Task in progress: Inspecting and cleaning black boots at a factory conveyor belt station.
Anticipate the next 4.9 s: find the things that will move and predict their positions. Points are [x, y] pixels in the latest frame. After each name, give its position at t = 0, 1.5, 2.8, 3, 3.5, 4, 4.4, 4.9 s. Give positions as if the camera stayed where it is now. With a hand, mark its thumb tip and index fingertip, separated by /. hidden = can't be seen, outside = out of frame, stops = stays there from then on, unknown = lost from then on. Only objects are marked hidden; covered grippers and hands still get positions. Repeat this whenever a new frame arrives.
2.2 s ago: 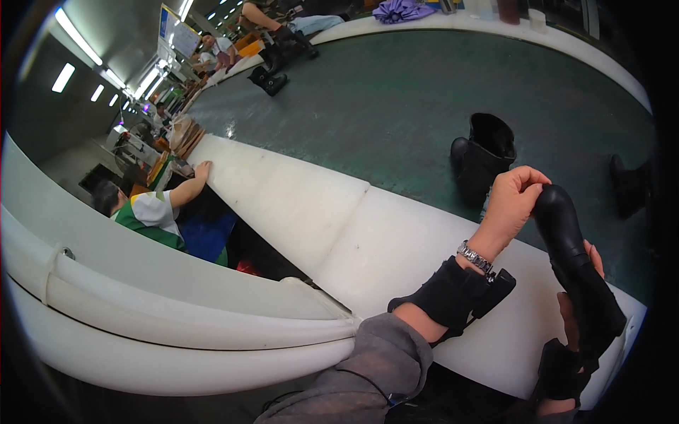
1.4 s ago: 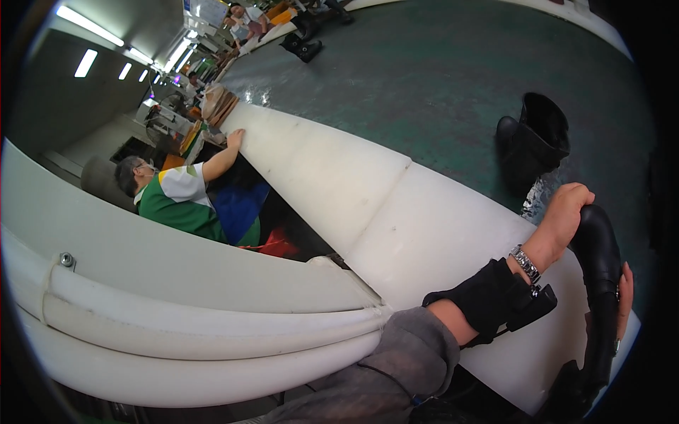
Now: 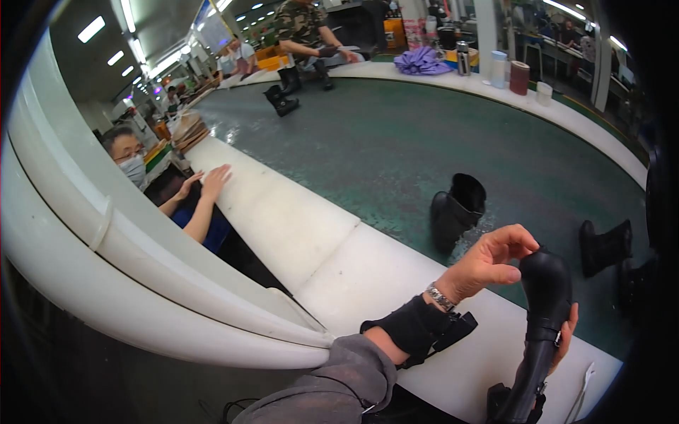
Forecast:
black buckled boot: [544, 318] [547, 316] [540, 296] [539, 300] [538, 306] [540, 285] [489, 191] [461, 209]
left hand: [516, 282]/[531, 248] [492, 300]/[514, 252] [517, 256]/[521, 243] [517, 256]/[520, 246] [510, 263]/[510, 256] [504, 250]/[497, 234] [502, 229]/[473, 196] [454, 215]/[430, 184]
right hand: [547, 339]/[568, 323] [552, 331]/[550, 299] [553, 327]/[531, 312] [558, 324]/[536, 310] [561, 322]/[543, 306] [544, 288]/[527, 289] [467, 218]/[471, 216] [530, 283]/[543, 269]

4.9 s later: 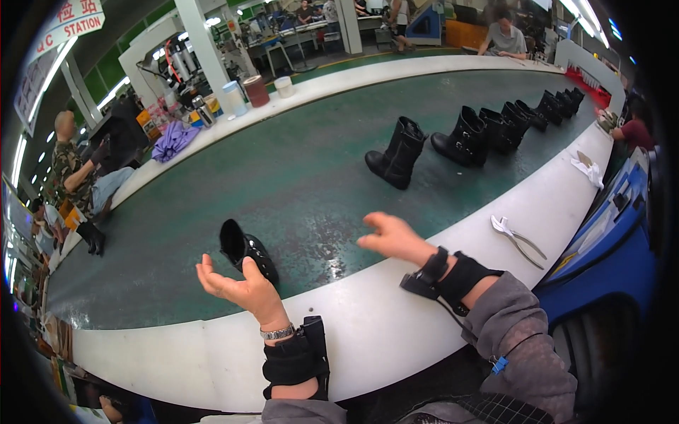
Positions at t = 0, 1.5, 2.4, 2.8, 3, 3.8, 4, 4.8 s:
black buckled boot: [398, 155] [383, 226] [372, 286] [369, 285] [368, 289] [393, 324] [397, 327] [400, 329]
metal lasting pliers: [515, 237] [515, 237] [515, 237] [515, 237] [515, 237] [507, 229] [507, 243] [498, 268]
left hand: [244, 262]/[208, 257] [328, 238]/[323, 222] [343, 284]/[331, 229] [343, 270]/[329, 230] [349, 273]/[331, 236] [407, 300]/[407, 266] [411, 305]/[413, 270] [418, 310]/[416, 274]
right hand: [362, 241]/[367, 219] [395, 243]/[388, 227] [376, 287]/[365, 256] [378, 291]/[365, 267] [381, 290]/[366, 261] [507, 251]/[519, 232] [509, 268]/[515, 253] [501, 304]/[492, 269]

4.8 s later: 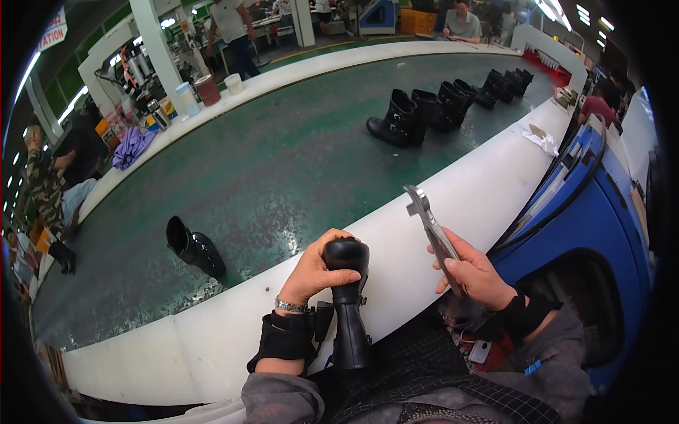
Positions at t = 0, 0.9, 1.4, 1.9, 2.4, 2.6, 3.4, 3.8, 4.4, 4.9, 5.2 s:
black buckled boot: [348, 299] [347, 300] [346, 299] [345, 299] [344, 300] [345, 299] [340, 291] [296, 284] [321, 207] [327, 205] [296, 200]
metal lasting pliers: [432, 229] [376, 236] [406, 172] [387, 233] [407, 161] [391, 234] [447, 220] [448, 226] stops
left hand: [360, 278]/[355, 243] [356, 276]/[349, 247] [356, 279]/[352, 245] [355, 277]/[351, 245] [354, 284]/[351, 250] [353, 284]/[349, 251] [332, 262]/[330, 238] [255, 242]/[274, 216] [236, 227]/[277, 215] [250, 223]/[287, 211] [326, 239]/[282, 207]
right hand: [445, 266]/[432, 234] [423, 266]/[392, 233] [452, 225]/[430, 177] [428, 256]/[399, 226] [446, 224]/[418, 188] [428, 255]/[402, 239] [460, 249]/[463, 223] [380, 292]/[361, 247] [340, 199]/[322, 202] [349, 190]/[327, 197] [341, 209]/[311, 214]

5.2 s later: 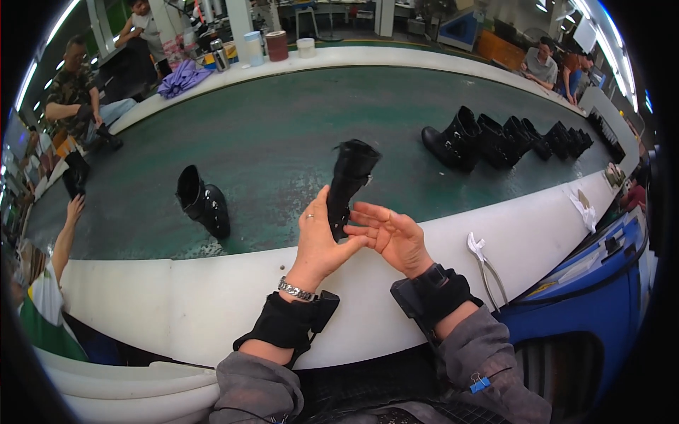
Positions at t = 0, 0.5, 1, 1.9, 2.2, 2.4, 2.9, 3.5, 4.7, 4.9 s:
black buckled boot: [348, 185] [262, 202] [238, 199] stops
black buckled boot: [452, 140] [452, 140] [452, 140] [452, 140] [452, 140] [452, 140] [452, 140] [452, 140] [369, 186] [321, 222]
left hand: [362, 237]/[329, 188] [261, 201]/[250, 195] [299, 197]/[290, 173] [264, 195]/[260, 181] [334, 224]/[334, 220] [333, 221]/[335, 219] [307, 210]/[310, 211] [294, 210]/[301, 208] [306, 195]/[322, 188] [280, 202]/[290, 173]
right hand: [392, 212]/[357, 205] [372, 227]/[354, 230] [369, 235]/[358, 237] [359, 236]/[353, 239] [360, 233]/[353, 237] [363, 229]/[356, 232] [366, 224]/[362, 228] [395, 194]/[392, 191] [422, 182]/[412, 180] [357, 266]/[369, 218]

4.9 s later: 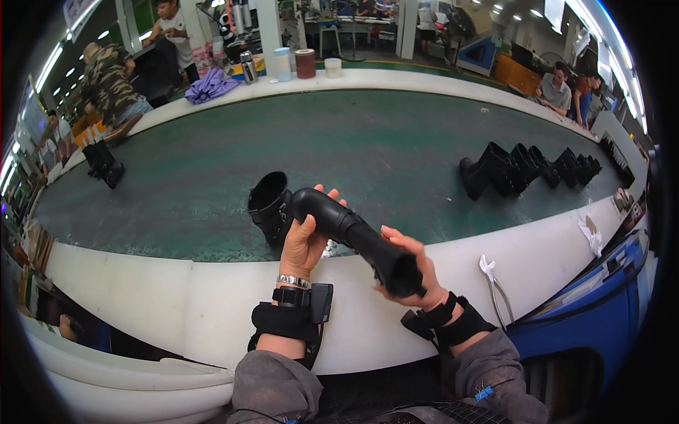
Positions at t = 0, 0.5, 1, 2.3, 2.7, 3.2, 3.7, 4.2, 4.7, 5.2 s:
black buckled boot: [271, 208] [271, 208] [271, 208] [271, 208] [271, 208] [271, 208] [258, 202] [323, 198] [379, 266] [382, 276]
black buckled boot: [355, 235] [349, 251] [346, 258] [385, 197] [414, 230] [296, 249] [193, 272] [214, 248] [279, 243] [298, 247]
left hand: [313, 215]/[321, 189] [318, 235]/[321, 188] [317, 241]/[320, 191] [342, 221]/[364, 220] [362, 230]/[356, 218] [305, 220]/[328, 216] [191, 228]/[219, 206] [222, 221]/[242, 203] [308, 205]/[328, 198] [326, 226]/[345, 224]
right hand: [380, 279]/[396, 235] [376, 276]/[371, 242] [373, 284]/[368, 245] [388, 268]/[384, 220] [392, 258]/[389, 232] [362, 265]/[350, 228] [241, 240]/[275, 195] [326, 189]/[319, 191] [366, 264]/[357, 231] [376, 240]/[360, 233]

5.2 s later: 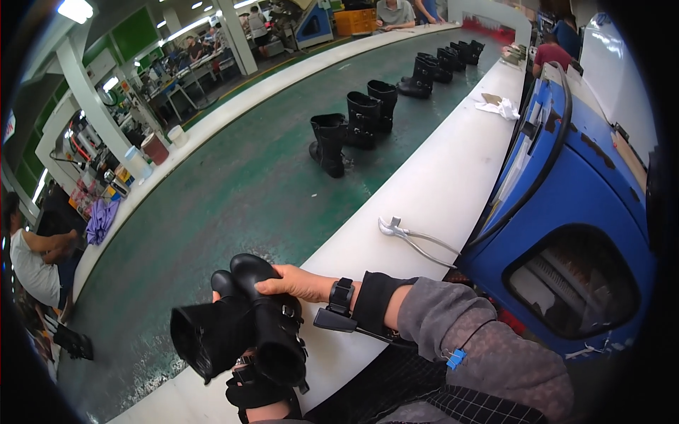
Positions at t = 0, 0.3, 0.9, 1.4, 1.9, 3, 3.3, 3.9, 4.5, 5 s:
black buckled boot: [272, 318] [260, 256] [250, 241] [252, 239] [254, 240] [220, 245] [193, 280] stops
black buckled boot: [210, 329] [214, 280] [220, 269] [223, 267] [225, 268] [209, 261] [186, 287] [176, 317] stops
left hand: [225, 293]/[241, 280] [211, 302]/[215, 284] [211, 306]/[222, 291] [213, 304]/[223, 290] [217, 306]/[227, 291] [193, 291]/[208, 272] [179, 307]/[191, 293] [193, 314]/[163, 311] [241, 295]/[248, 295] [240, 297]/[250, 293]
right hand: [256, 286]/[251, 282] [279, 230]/[262, 249] [284, 240]/[272, 249] [286, 239]/[274, 248] [289, 241]/[274, 250] [242, 238]/[226, 254] [207, 260]/[200, 268] [259, 282]/[259, 288] [268, 272]/[270, 273] [269, 275]/[272, 278]

